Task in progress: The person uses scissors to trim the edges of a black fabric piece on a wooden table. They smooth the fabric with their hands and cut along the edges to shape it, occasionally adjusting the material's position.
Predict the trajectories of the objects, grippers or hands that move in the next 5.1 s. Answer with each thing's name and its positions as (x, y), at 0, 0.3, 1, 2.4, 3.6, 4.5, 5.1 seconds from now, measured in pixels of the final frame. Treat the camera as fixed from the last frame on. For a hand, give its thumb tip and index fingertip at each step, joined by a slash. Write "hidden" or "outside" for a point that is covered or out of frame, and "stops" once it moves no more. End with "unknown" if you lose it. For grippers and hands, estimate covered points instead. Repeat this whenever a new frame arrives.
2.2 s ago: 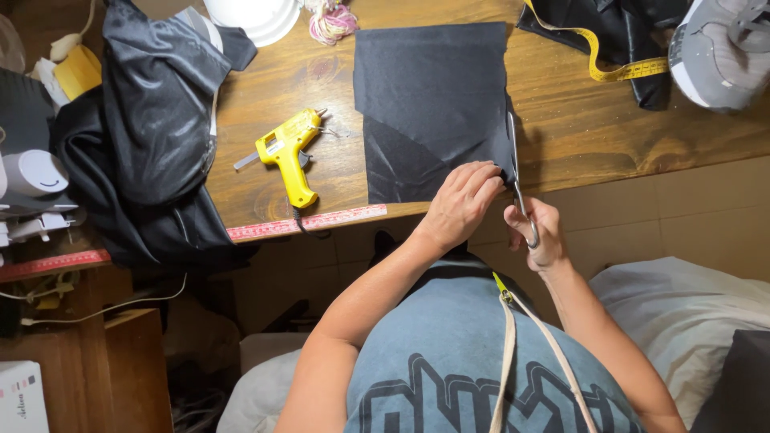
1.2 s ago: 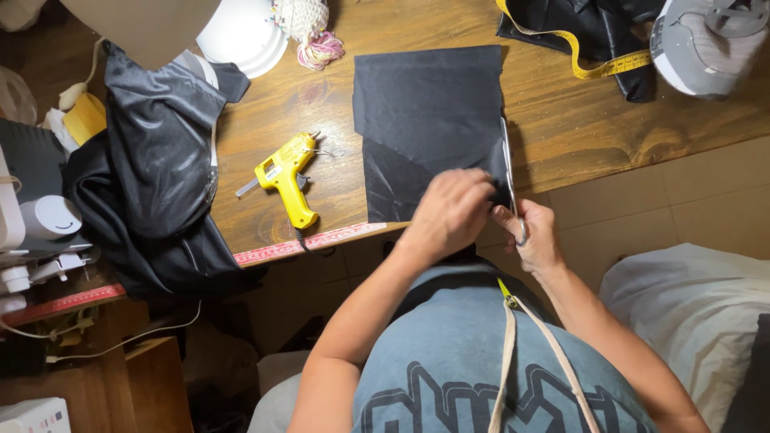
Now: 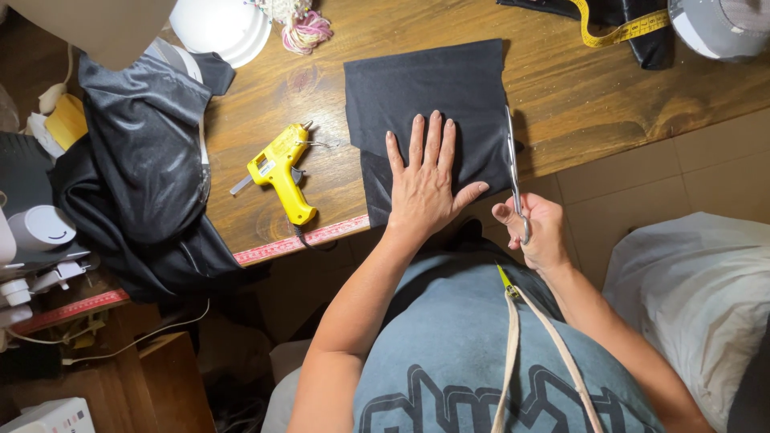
metal scissors: (515, 178) (512, 172) (510, 166) (508, 153) (507, 132) (504, 115) (508, 109)
black fabric piece: (428, 130) (428, 131) (427, 132) (431, 131) (433, 127) (436, 108) (437, 104)
left hand: (489, 187)/(451, 123) (489, 188)/(451, 124) (490, 191)/(451, 126) (485, 91)/(496, 67) (495, 69)/(511, 42) (478, 60)/(498, 10) (490, 36)/outside
right hand: (495, 204)/(504, 211) (493, 201)/(504, 206) (490, 190)/(501, 200) (484, 196)/(506, 202) (482, 170)/(517, 164) (474, 160)/(516, 143) (481, 152)/(526, 150)

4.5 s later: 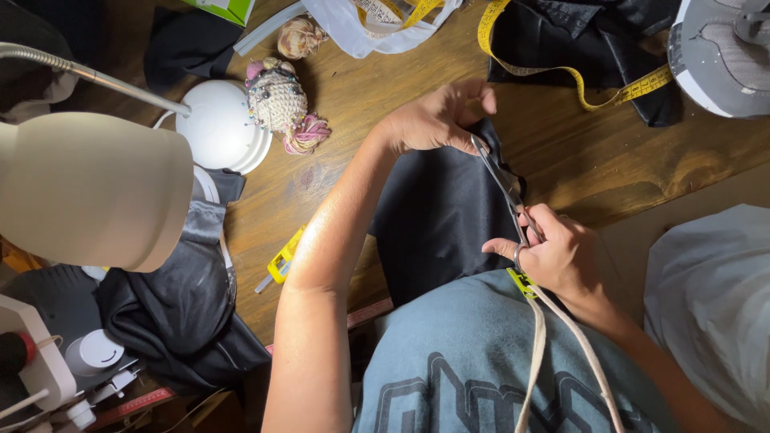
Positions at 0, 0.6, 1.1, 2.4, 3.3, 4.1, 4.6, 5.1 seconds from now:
metal scissors: (510, 200) (513, 192) (501, 175) (509, 157) (541, 143) (546, 145) (544, 92) (507, 63)
left hand: (475, 158)/(488, 111) (483, 138)/(484, 99) (478, 143)/(483, 100) (480, 133)/(478, 89) (482, 138)/(477, 42) (482, 137)/(484, 57) (489, 135)/(494, 58) (488, 147)/(465, 104)
right hand: (485, 247)/(526, 225) (491, 237)/(537, 232) (478, 224)/(526, 216) (488, 200)/(520, 198) (551, 191)/(575, 150) (562, 192)/(589, 155) (518, 155)/(544, 131) (482, 125)/(499, 103)

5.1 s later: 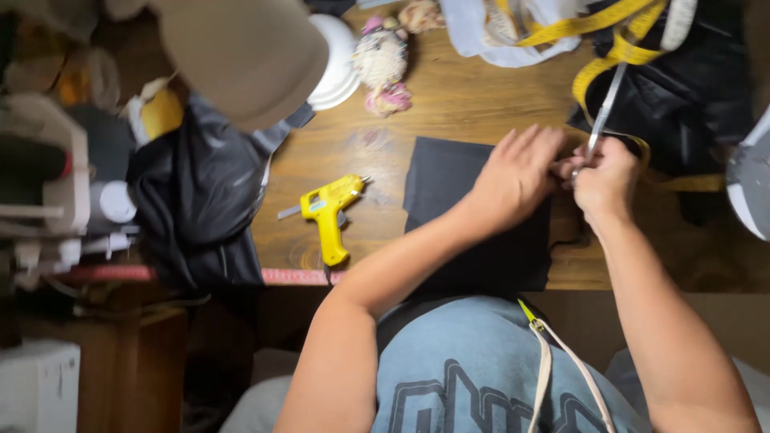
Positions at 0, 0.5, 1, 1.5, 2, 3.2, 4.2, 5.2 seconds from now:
metal scissors: (602, 120) (605, 116) (448, 91) (427, 92) (452, 77) (478, 119) (496, 105) (677, 141)
left hand: (560, 182)/(559, 135) (519, 200)/(485, 144) (527, 203)/(491, 145) (523, 202)/(488, 145) (450, 136)/(410, 107) (448, 135)/(412, 109) (447, 132)/(413, 113) (529, 226)/(488, 175)
right hand: (553, 164)/(578, 152) (563, 160)/(586, 152) (454, 133)/(461, 104) (438, 134)/(438, 112) (442, 129)/(452, 105) (512, 152)/(496, 107) (514, 142)/(517, 108) (648, 181)/(680, 175)

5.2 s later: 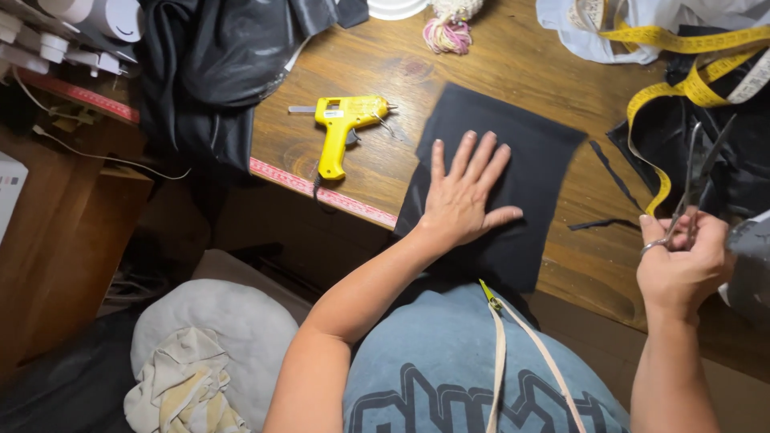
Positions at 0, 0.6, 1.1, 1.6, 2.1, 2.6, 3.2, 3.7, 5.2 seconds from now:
metal scissors: (691, 186) (639, 217) (571, 220) (598, 202) (441, 315) (434, 307) (448, 277) (454, 280) (462, 278)
black fabric piece: (491, 186) (494, 179) (492, 185) (486, 171) (485, 174) (482, 173) (484, 181) (482, 179) (481, 173)
left hand: (521, 213)/(505, 148) (513, 159)/(539, 133) (443, 179)/(462, 140) (447, 207)/(449, 163) (406, 238)/(443, 229) (394, 233)/(445, 230) stops
right hand: (645, 216)/(678, 220) (610, 248)/(648, 234) (550, 250)/(578, 243) (553, 232)/(575, 229) (419, 347)/(412, 331) (412, 334)/(405, 316) (423, 295)/(414, 286) (435, 299)/(421, 293) (437, 291)/(434, 304)

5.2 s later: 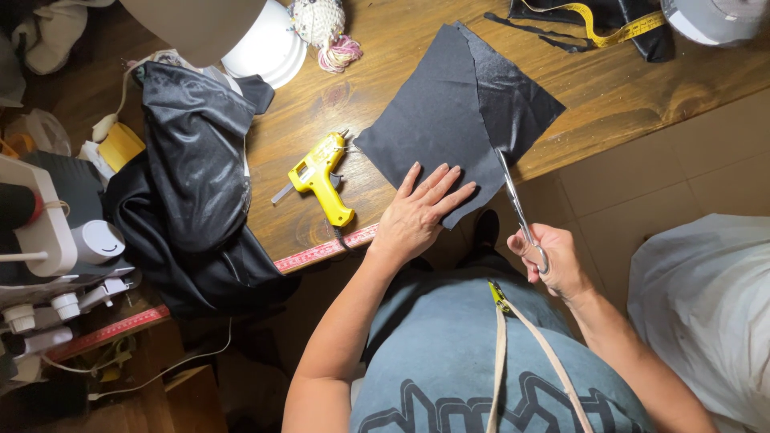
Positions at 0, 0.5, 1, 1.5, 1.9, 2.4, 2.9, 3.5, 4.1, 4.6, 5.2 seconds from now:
metal scissors: (519, 209) (510, 186) (512, 190) (507, 181) (506, 183) (506, 185) (510, 190) (502, 181) (500, 177) (498, 171) (497, 156)
black fabric piece: (460, 120) (457, 121) (454, 122) (456, 123) (454, 125) (462, 136) stops
left hand: (438, 226)/(473, 185) (436, 226)/(472, 186) (474, 225)/(462, 151) (472, 164)/(442, 112) (474, 168)/(441, 112) (483, 188)/(449, 127) (485, 192)/(450, 131) (484, 170)/(456, 115) stops
right hand: (510, 236)/(517, 248) (504, 218)/(507, 222) (504, 217)/(510, 226) (502, 212)/(506, 220) (493, 207)/(505, 216) (494, 210)/(502, 219) (496, 218)/(506, 227) (487, 206)/(499, 212) (484, 197)/(493, 213) (477, 187)/(487, 205) (473, 173)/(486, 194)

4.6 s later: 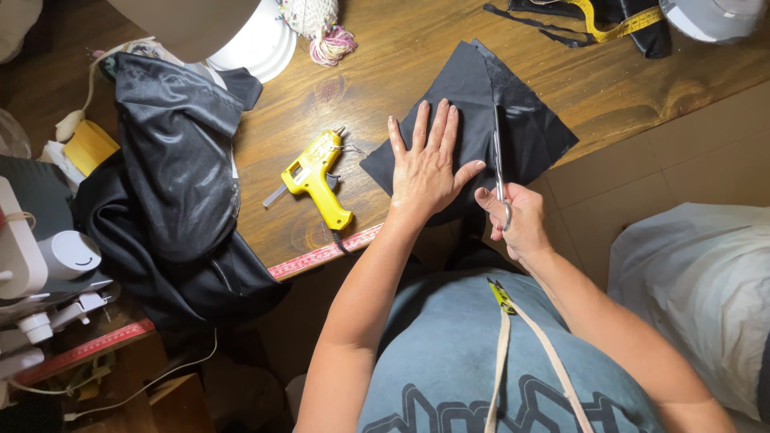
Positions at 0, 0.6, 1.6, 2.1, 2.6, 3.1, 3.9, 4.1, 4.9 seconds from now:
metal scissors: (499, 168) (498, 154) (500, 124) (502, 123) (504, 111) (503, 101) (505, 99) (504, 97) (505, 90)
left hand: (486, 164)/(454, 109) (485, 163)/(453, 108) (484, 166)/(456, 108) (485, 166)/(457, 108) (485, 166)/(457, 107) (487, 167)/(455, 104) (491, 112)/(466, 64) stops
right hand: (478, 185)/(488, 203) (475, 171)/(487, 192) (482, 138)/(489, 165) (483, 137)/(497, 161) (484, 134)/(504, 153) (484, 125)/(504, 142) (490, 120)/(504, 142) (489, 122)/(506, 138) (489, 112)/(507, 128)

